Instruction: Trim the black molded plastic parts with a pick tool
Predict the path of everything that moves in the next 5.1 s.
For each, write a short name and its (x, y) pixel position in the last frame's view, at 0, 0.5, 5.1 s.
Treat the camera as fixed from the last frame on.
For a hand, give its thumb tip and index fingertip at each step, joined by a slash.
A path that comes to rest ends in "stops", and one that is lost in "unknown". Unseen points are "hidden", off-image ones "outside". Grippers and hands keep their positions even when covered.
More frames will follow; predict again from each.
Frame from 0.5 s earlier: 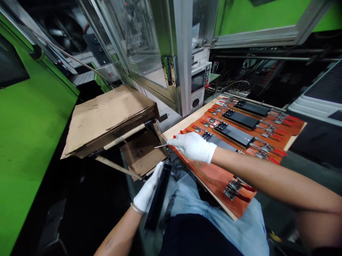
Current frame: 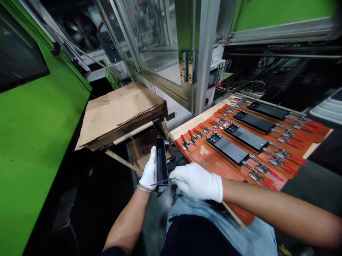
thin metal pick tool: (162, 182) (163, 155) (176, 153)
left hand: (155, 149)/(163, 154) (155, 154)/(145, 145) unknown
right hand: (176, 183)/(173, 183) (167, 158)/(168, 161) (182, 152)/(182, 157)

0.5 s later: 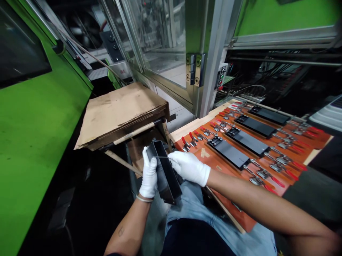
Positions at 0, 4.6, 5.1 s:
thin metal pick tool: (165, 157) (178, 155) (177, 151)
right hand: (169, 160)/(169, 163) (184, 154)/(183, 160) (181, 151)/(182, 158)

